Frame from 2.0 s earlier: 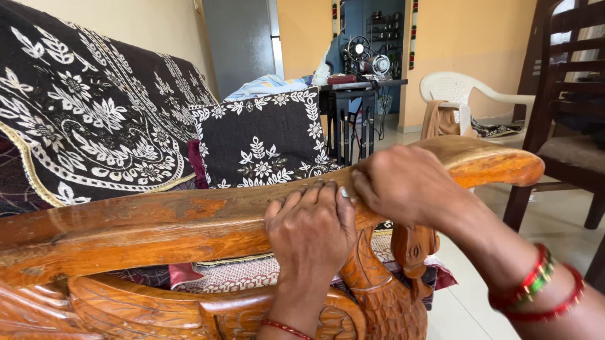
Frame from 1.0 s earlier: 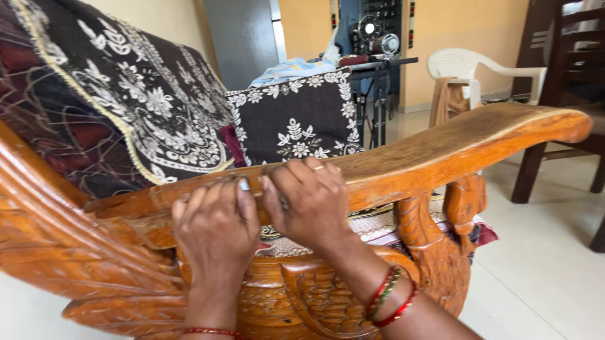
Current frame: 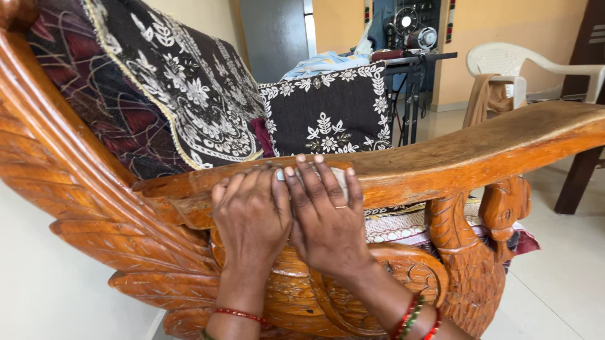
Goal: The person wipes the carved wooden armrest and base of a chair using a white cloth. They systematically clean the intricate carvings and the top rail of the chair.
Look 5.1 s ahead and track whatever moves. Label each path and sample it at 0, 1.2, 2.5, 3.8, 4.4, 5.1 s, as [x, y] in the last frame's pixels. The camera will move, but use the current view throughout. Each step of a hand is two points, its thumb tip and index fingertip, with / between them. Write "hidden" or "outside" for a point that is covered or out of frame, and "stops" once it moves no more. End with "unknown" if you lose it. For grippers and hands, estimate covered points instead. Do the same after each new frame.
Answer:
small white cloth: [333, 181] [278, 195] [162, 222] [277, 197] [314, 204] [334, 190]
left hand: [278, 174]/[273, 173] [315, 215]/[304, 176] [149, 187]/[167, 185] [335, 234]/[275, 158] [317, 234]/[300, 187] [305, 214]/[268, 162]
right hand: [294, 212]/[292, 170] [336, 164]/[326, 154] [346, 170]/[337, 171] [324, 178]/[325, 164] [330, 191]/[304, 171] [332, 200]/[311, 176]

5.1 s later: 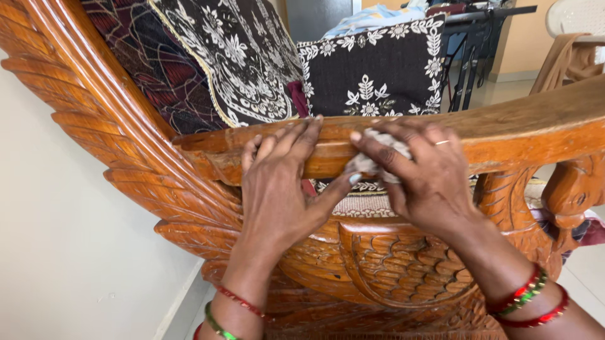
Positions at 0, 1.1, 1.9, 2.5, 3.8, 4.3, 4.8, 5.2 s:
small white cloth: [380, 156] [469, 143] [500, 128] [448, 169] hidden outside outside hidden
left hand: [347, 179]/[311, 122] [341, 154]/[320, 136] [333, 153]/[315, 135] [335, 151]/[321, 134] [474, 152]/[456, 138] [518, 147]/[508, 124] stops
right hand: [376, 167]/[357, 139] [481, 137]/[478, 128] [489, 139]/[462, 112] [427, 147]/[420, 119] outside outside/[604, 96] outside [597, 88]/[593, 93]

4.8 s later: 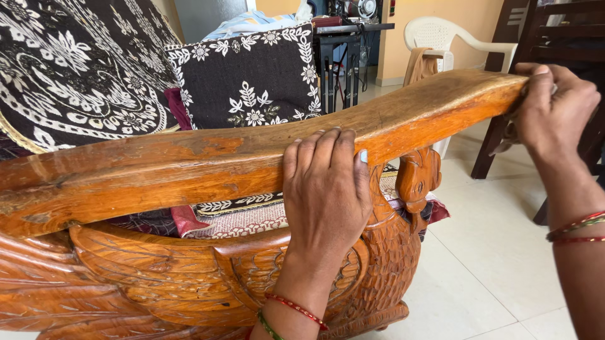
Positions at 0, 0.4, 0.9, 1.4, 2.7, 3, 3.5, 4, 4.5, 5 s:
small white cloth: [510, 132] hidden hidden hidden hidden hidden [329, 160] [317, 165] [303, 170] [196, 179]
left hand: [359, 157]/[347, 133] [357, 155]/[346, 131] [310, 165]/[301, 149] [209, 162]/[206, 146] [81, 178]/[95, 165] [84, 177]/[97, 162] [81, 182]/[89, 162] [82, 183]/[89, 164] [87, 183]/[95, 161] [96, 184]/[89, 155]
right hand: [545, 71]/[525, 72] [414, 95]/[415, 99] [379, 125]/[375, 117] [313, 128]/[327, 132] [206, 152]/[218, 149] [133, 168]/[144, 148] [319, 142]/[317, 141] [128, 167]/[140, 155] [284, 149]/[287, 144] [254, 146]/[263, 142]

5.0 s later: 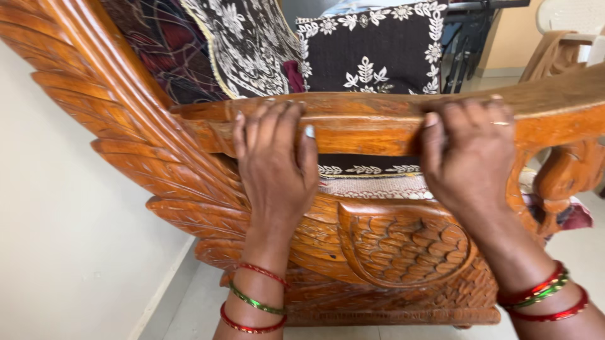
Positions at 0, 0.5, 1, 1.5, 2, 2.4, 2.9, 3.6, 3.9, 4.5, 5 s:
small white cloth: [375, 138] [278, 131] [182, 125] [157, 116] [103, 55] [115, 104] [103, 99] [67, 28] [59, 38] [56, 23] [74, 37]
left hand: [305, 128]/[300, 105] [291, 161]/[263, 122] [184, 140]/[161, 105] [166, 145]/[156, 106] [119, 93]/[100, 42] [141, 120]/[103, 88] [131, 125]/[116, 84] [94, 63]/[67, 8] [82, 65]/[55, 23] [89, 57]/[62, 8] [106, 77]/[71, 24]
right hand: [433, 115]/[433, 113] [201, 160]/[231, 67] [203, 114]/[252, 112] [188, 107]/[220, 121] [193, 111]/[230, 126] [197, 116]/[238, 131] [142, 109]/[118, 63] [150, 129]/[117, 70] [152, 127]/[118, 69] [150, 137]/[119, 70] [115, 46]/outside

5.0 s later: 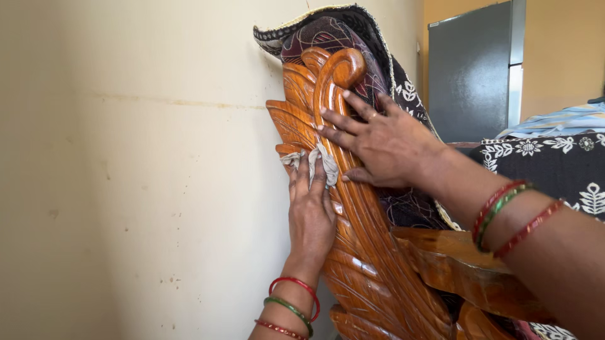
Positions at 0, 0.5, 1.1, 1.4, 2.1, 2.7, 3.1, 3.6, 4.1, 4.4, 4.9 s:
small white cloth: [314, 164] [317, 56] [298, 56] [291, 99] [286, 118] [303, 139] [331, 175] [286, 150] [335, 215] [318, 209] [344, 231]
left hand: [323, 193]/[317, 157] [322, 85]/[318, 46] [300, 85]/[291, 58] [300, 132]/[290, 92] [296, 146]/[284, 110] [320, 156]/[308, 143] [342, 205]/[337, 175] [301, 165]/[287, 143] [349, 244]/[341, 213] [337, 229]/[321, 205] [365, 260]/[357, 229]
right hand: [347, 176]/[321, 127] [354, 185]/[339, 136] [360, 185]/[340, 143] [358, 187]/[339, 145] [353, 187]/[339, 143] [353, 184]/[338, 147] [351, 187]/[333, 146] [347, 172]/[330, 143] [350, 169]/[332, 145] [351, 172]/[336, 147] [355, 198]/[333, 169]

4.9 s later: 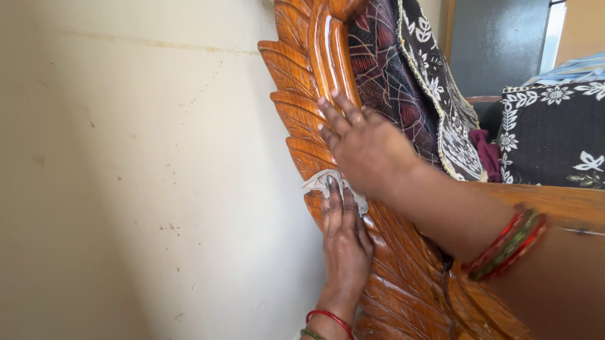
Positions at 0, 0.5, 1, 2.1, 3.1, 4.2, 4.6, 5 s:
small white cloth: [335, 189] [305, 181] [327, 213] [353, 228] hidden hidden hidden hidden
left hand: [357, 218]/[349, 186] [318, 206]/[312, 176] [345, 247]/[341, 213] [356, 221]/[334, 191] [340, 214]/[322, 188] [334, 250]/[310, 233] [405, 294]/[385, 262] [402, 293]/[388, 261]
right hand: [345, 152]/[321, 121] [363, 240]/[350, 196] [365, 244]/[348, 203] [404, 296]/[385, 260] [408, 298]/[389, 261] [410, 306]/[387, 270] [415, 301]/[391, 266] [433, 316]/[401, 279]

